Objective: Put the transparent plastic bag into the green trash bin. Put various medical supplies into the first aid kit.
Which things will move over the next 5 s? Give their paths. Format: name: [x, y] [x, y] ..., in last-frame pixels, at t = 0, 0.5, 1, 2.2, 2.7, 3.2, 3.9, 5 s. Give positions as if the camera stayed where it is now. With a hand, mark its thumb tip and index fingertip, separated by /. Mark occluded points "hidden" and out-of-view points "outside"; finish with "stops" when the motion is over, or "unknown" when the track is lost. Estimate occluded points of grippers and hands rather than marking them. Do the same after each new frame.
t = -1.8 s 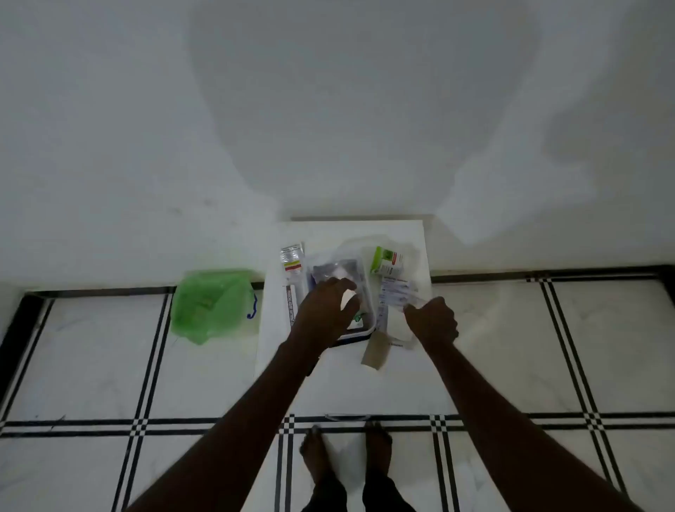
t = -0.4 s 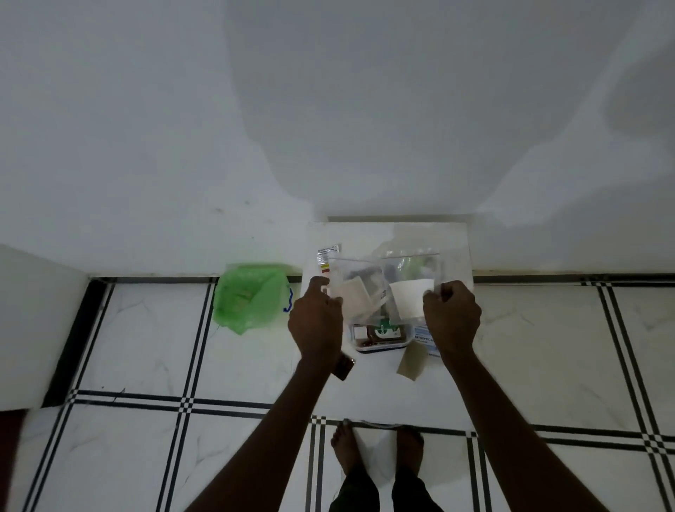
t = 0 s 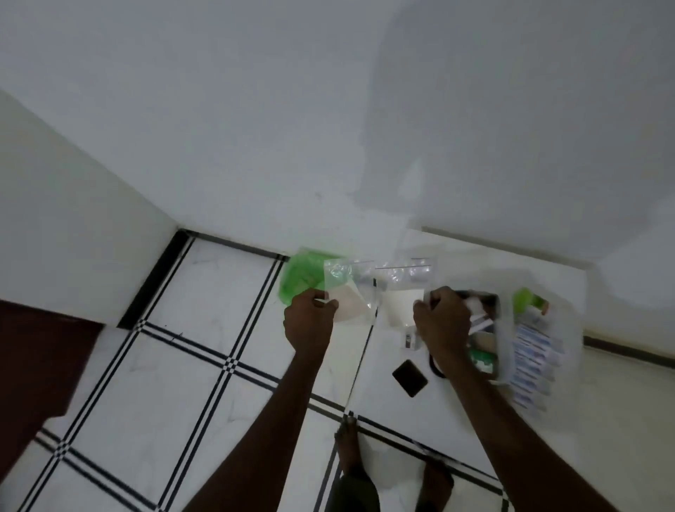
transparent plastic bag with beige pad: [349, 288] [283, 282] [291, 283] hidden hidden hidden hidden hidden
transparent plastic bag with white pad: [403, 292] [319, 286] [322, 294] stops
small black square packet: [409, 378] [409, 378] [409, 378] [409, 378] [414, 384] [420, 390] [430, 303] [459, 298]
tan bandage roll: [494, 401] [494, 401] [494, 401] [494, 401] [507, 396] [522, 390] [456, 332] [470, 337]
left hand: [336, 300]/[327, 296] [278, 294]/[274, 296] [295, 302]/[287, 299] [468, 299]/[475, 306] [439, 361]/[443, 371] [418, 410]/[417, 384] [432, 299]/[435, 290] [441, 298]/[445, 287]
right hand: [421, 306]/[424, 307] [319, 286]/[322, 286] [319, 297]/[321, 299] [520, 304]/[508, 308] [465, 412]/[501, 383] [493, 382]/[544, 382] [442, 325]/[474, 332] [506, 319]/[506, 314]

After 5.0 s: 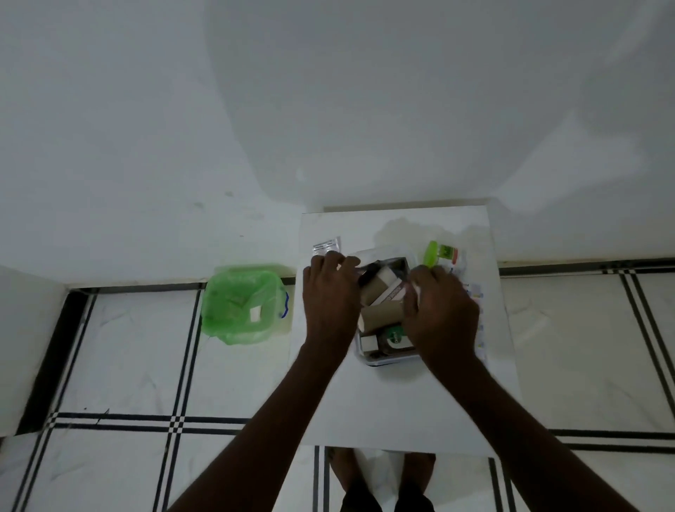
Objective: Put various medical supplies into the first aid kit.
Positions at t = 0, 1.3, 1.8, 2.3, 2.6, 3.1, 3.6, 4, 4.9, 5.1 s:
green and white cotton pack: [444, 257] [369, 287] [372, 287] stops
long white ointment box: hidden [325, 301] [367, 281] [417, 290] [413, 292] [408, 283] stops
silver pill strip with red and yellow stripes: [327, 247] [327, 247] [327, 247] [327, 247] [327, 247] [327, 247] [329, 252] [329, 250] [382, 321] [369, 346]
strip of antiseptic bandages: [477, 311] [477, 311] [477, 311] [477, 311] [477, 311] [477, 311] [451, 318] [448, 326] [428, 277] [395, 296]
left hand: [349, 280]/[351, 267] [339, 315]/[318, 295] [384, 291]/[352, 260] [367, 302]/[373, 278] [371, 299]/[373, 279] [367, 297]/[373, 279] [327, 250]/[327, 242] [337, 261]/[312, 248] [369, 300]/[365, 288] [355, 295]/[348, 283]
right hand: [418, 283]/[417, 277] [373, 303]/[372, 258] [387, 262]/[391, 265] [403, 278]/[418, 250] [404, 296]/[419, 270] [402, 304]/[416, 272] [435, 323]/[480, 300] [441, 313]/[477, 300] [441, 250]/[450, 249] [406, 274]/[414, 267]

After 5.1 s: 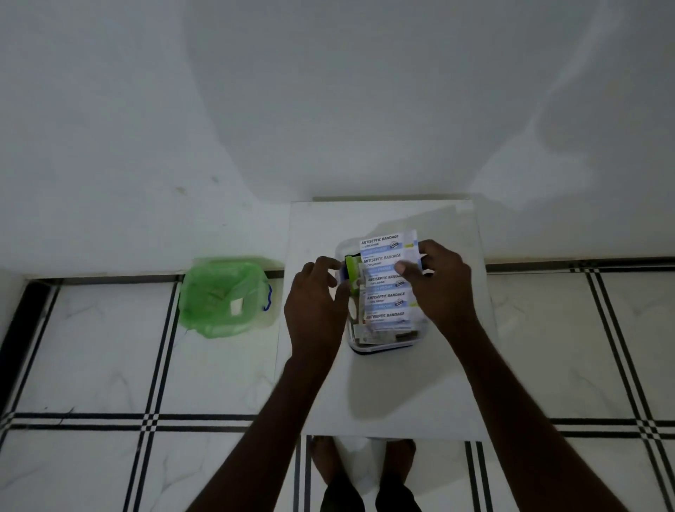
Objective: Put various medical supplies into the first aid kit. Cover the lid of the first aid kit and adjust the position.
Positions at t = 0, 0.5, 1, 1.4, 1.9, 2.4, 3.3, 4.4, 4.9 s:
strip of antiseptic bandages: [390, 281] [370, 299] [370, 288] [370, 288] [370, 288] [370, 288] hidden hidden hidden
clear plastic first aid box: [381, 296] [381, 296] [375, 290] [373, 287] [375, 276] [380, 283] hidden hidden hidden
black lid with first aid label: [382, 349] [382, 349] [385, 346] [384, 344] [419, 308] [410, 255] [384, 277] [385, 280] [384, 284]
left hand: [348, 281]/[341, 269] [357, 287]/[334, 264] [336, 285]/[333, 283] [356, 284]/[332, 277] [336, 275]/[331, 271] [350, 278]/[342, 275] [346, 270]/[341, 265] [350, 227]/[344, 235] [354, 282]/[346, 293]
right hand: [399, 260]/[407, 254] [378, 269]/[406, 256] [419, 314]/[421, 314] [422, 315]/[419, 316] [437, 301]/[436, 298] [401, 286]/[416, 284] [413, 264]/[420, 265] [402, 222]/[407, 237] [411, 297]/[418, 304]

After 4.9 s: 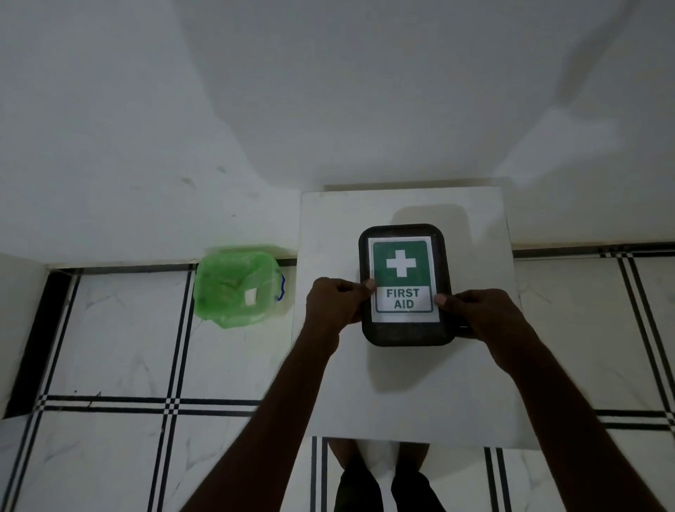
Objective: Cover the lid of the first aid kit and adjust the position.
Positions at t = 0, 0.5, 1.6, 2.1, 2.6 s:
black lid with first aid label: [405, 285] [405, 284] [406, 285] [405, 285] [409, 239]
left hand: [372, 283]/[364, 293] [375, 325]/[367, 327] [389, 280]/[367, 270] [378, 280]/[374, 271] [384, 236]/[378, 233]
right hand: [435, 299]/[441, 306] [446, 330]/[444, 333] [416, 285]/[424, 274] [420, 282]/[419, 275] [424, 236]/[424, 240]

